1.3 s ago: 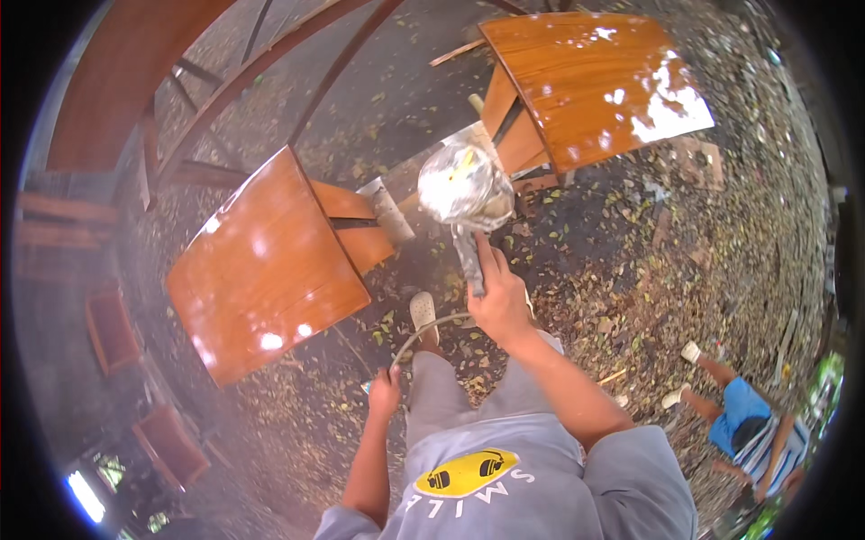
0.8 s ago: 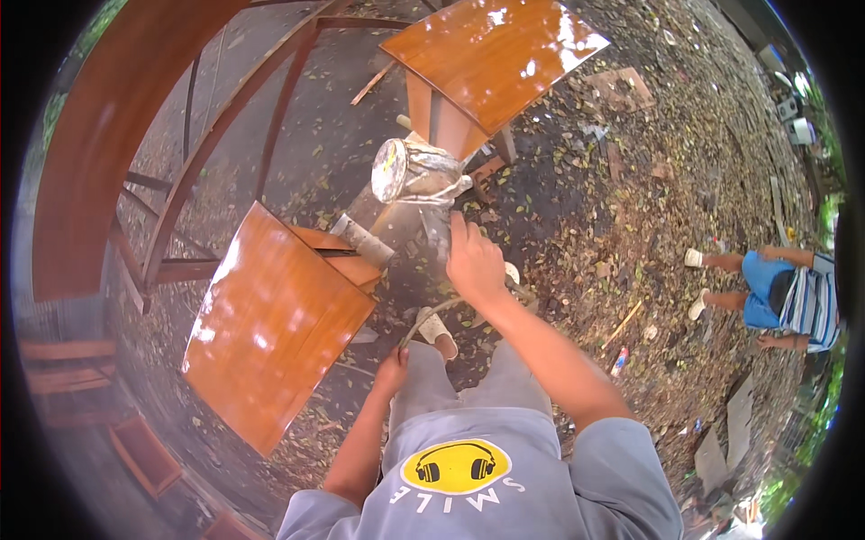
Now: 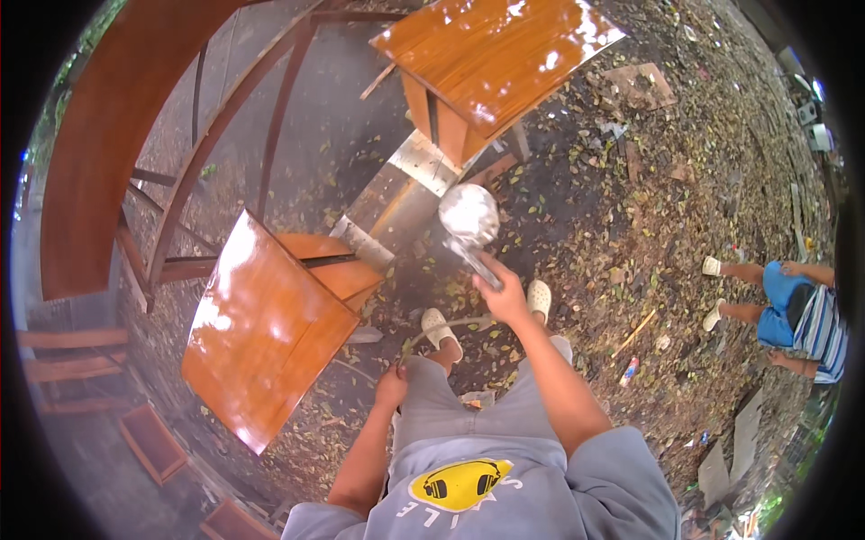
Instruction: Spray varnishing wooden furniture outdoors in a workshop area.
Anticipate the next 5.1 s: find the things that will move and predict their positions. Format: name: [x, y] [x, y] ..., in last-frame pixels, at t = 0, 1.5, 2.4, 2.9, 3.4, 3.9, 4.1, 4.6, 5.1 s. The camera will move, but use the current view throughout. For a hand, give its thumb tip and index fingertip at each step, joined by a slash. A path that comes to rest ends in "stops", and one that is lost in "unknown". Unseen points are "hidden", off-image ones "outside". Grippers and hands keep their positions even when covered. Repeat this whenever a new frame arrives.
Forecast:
metal spray gun with paint cup: [468, 229] [668, 45] [621, 65] [624, 18] [598, 31] [651, 76] [661, 88] [638, 110] [586, 120]
long beige air hose: [439, 327] [602, 213] [610, 224] [594, 185] [604, 190] [590, 215] [556, 199] [527, 190] [513, 215]
left hand: [404, 366]/[399, 367] [580, 243]/[571, 248] [599, 257]/[589, 258] [594, 237]/[587, 240] [596, 239]/[587, 241] [595, 277]/[588, 283] [563, 269]/[556, 275] [544, 237]/[534, 239] [537, 258]/[523, 260]
right hand: [478, 276]/[483, 251] [684, 58]/[670, 60] [626, 66]/[622, 77] [631, 19]/[621, 26] [602, 33]/[600, 43] [653, 93]/[642, 90] [656, 101]/[642, 94] [617, 117]/[611, 112] [572, 144]/[568, 138]

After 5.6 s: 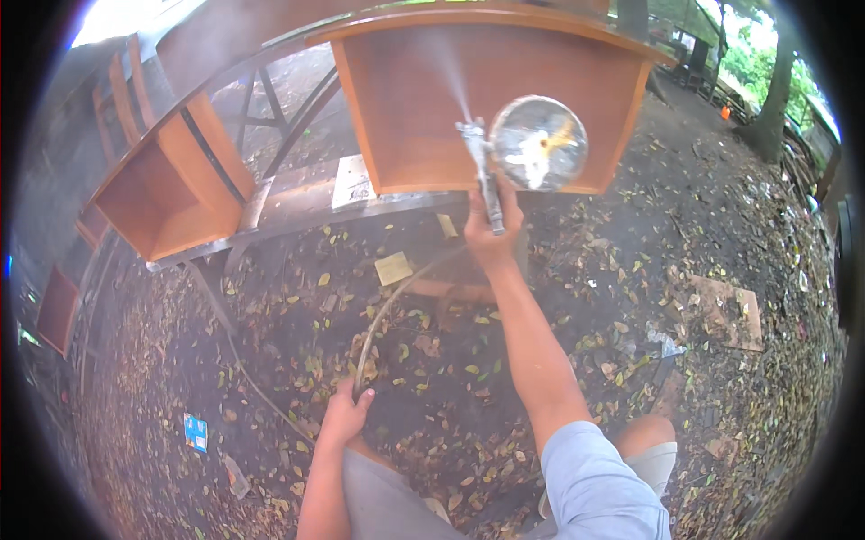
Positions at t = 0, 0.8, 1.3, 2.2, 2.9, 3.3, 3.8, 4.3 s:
metal spray gun with paint cup: [516, 151] [674, 281] [63, 355] hidden hidden hidden [51, 172] [89, 133]
long beige air hose: [384, 309] [400, 378] outside hidden [101, 296] [104, 286] [48, 201] [90, 140]
left hand: [371, 392]/[354, 381] [377, 445]/[347, 441] outside unknown
right hand: [474, 192]/[484, 183] [605, 313]/[605, 294] unknown

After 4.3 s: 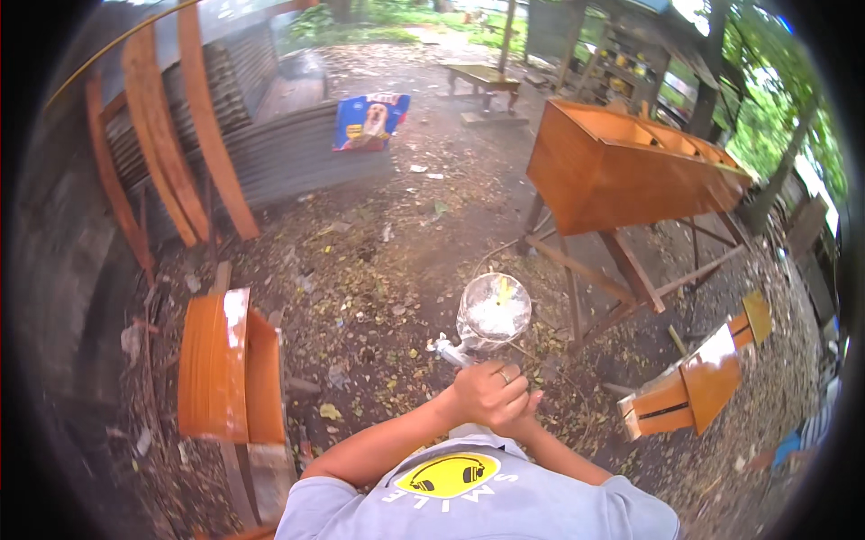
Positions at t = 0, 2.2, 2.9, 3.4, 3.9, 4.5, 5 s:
metal spray gun with paint cup: [487, 324] [476, 112] [448, 155] [439, 262] [489, 306] [518, 263] [494, 232]
long beige air hose: [520, 351] [480, 106] [454, 132] [463, 197] [468, 263] [455, 266] [486, 291]
left hand: [533, 385]/[509, 396] [462, 72]/[460, 79] [411, 176]/[415, 180] [461, 211]/[459, 212] [489, 225]/[487, 226] [420, 227]/[423, 229] [422, 251]/[423, 252]
right hand: [473, 407]/[469, 389] [456, 110]/[458, 112] [429, 150]/[431, 151] [425, 234]/[429, 247] [470, 278]/[473, 286] [482, 260]/[496, 268] [459, 255]/[476, 252]

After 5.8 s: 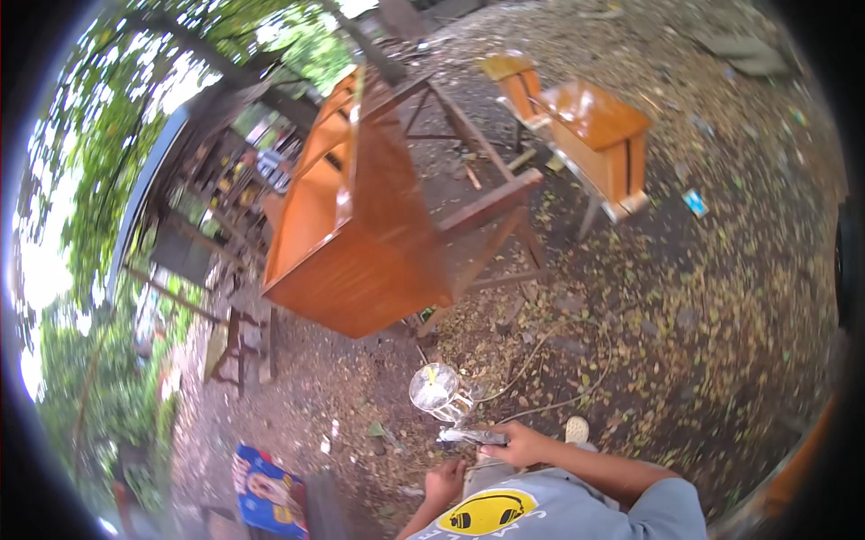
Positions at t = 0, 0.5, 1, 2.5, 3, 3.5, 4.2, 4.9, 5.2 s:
metal spray gun with paint cup: [446, 405] [307, 446] [206, 443] [192, 308] [221, 246] [237, 200] [248, 197] [245, 208] [243, 213]
long beige air hose: [527, 409] [410, 421] [326, 407] [316, 285] [285, 260] [278, 228] [269, 231] stops
left hand: [462, 463]/[459, 464] [342, 459]/[332, 463] [227, 435]/[229, 442] [203, 304]/[201, 308] [228, 246]/[226, 251] [243, 206]/[237, 207] [251, 200]/[253, 202] [248, 206]/[250, 208] [249, 208]/[251, 207]
right hand: [484, 451]/[472, 431] [354, 476]/[341, 464] [273, 445]/[266, 435] [302, 259]/[305, 256] [251, 250]/[253, 251] [253, 219]/[253, 217] [266, 201]/[267, 203] [277, 193]/[279, 193] [265, 187]/[266, 188]

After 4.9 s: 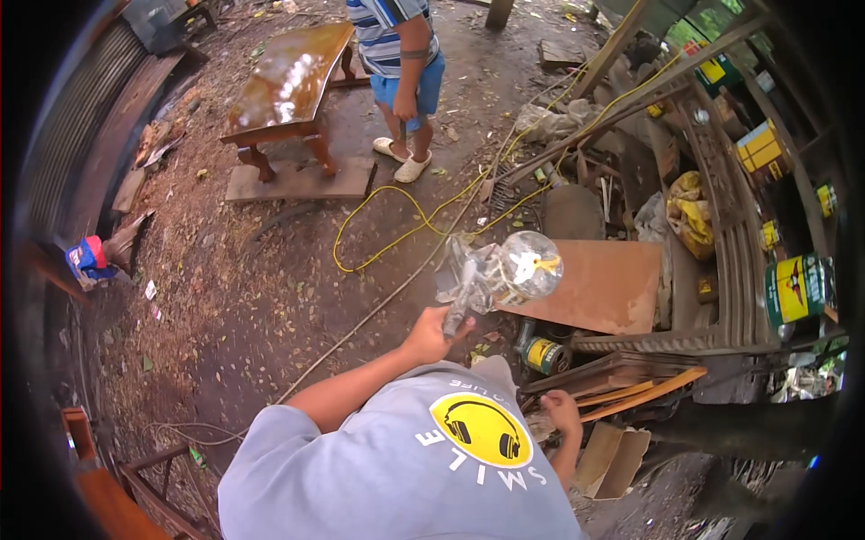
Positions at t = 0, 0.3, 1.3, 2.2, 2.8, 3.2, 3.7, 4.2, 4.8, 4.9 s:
metal spray gun with paint cup: [500, 277] [473, 259] [487, 304] [335, 342] [181, 394] [150, 440] [113, 422] [88, 416] [76, 426] [78, 437]
green and yellow paint can with wooden handle: [797, 288] [797, 288] [785, 269] [580, 234] [390, 219] [180, 253] [113, 287] [89, 317] [70, 362] [69, 377]
left hand: [472, 322]/[461, 326] [471, 317]/[463, 334] [504, 352]/[498, 370] [360, 383]/[371, 391] [207, 416]/[217, 419] [162, 435]/[169, 439] [118, 418]/[122, 421] [91, 414]/[93, 416] [77, 426]/[81, 426] [78, 435]/[82, 436]
right hand: [543, 397]/[548, 393] [616, 354]/[620, 346] [826, 288]/[825, 284] [764, 204]/[771, 202] [380, 182]/[391, 175] [155, 234]/[159, 232] [91, 273]/[94, 271] [73, 308]/[74, 306] [56, 357]/[57, 352] [56, 371]/[57, 367]

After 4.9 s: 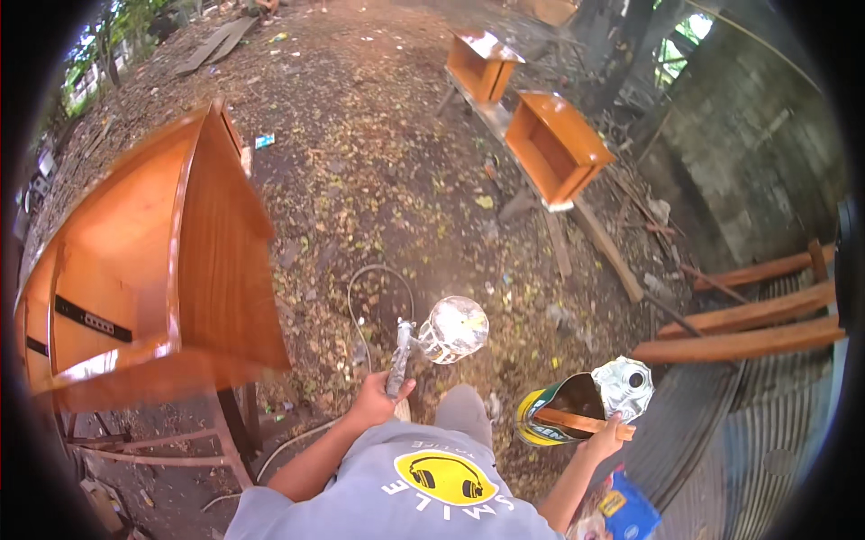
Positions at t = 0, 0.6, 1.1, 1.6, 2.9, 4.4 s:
metal spray gun with paint cup: [435, 337] [368, 139] [347, 53] [351, 15] outside outside
green and yellow paint can with wooden handle: [572, 408] [512, 162] [448, 66] [425, 29] outside outside
left hand: [414, 381]/[399, 393] [381, 163]/[380, 174] [355, 64]/[351, 69] [355, 23]/[353, 26] outside outside
right hand: [618, 413]/[618, 415] [542, 152]/[546, 155] [469, 56]/[472, 59] [441, 23]/[443, 25] outside outside

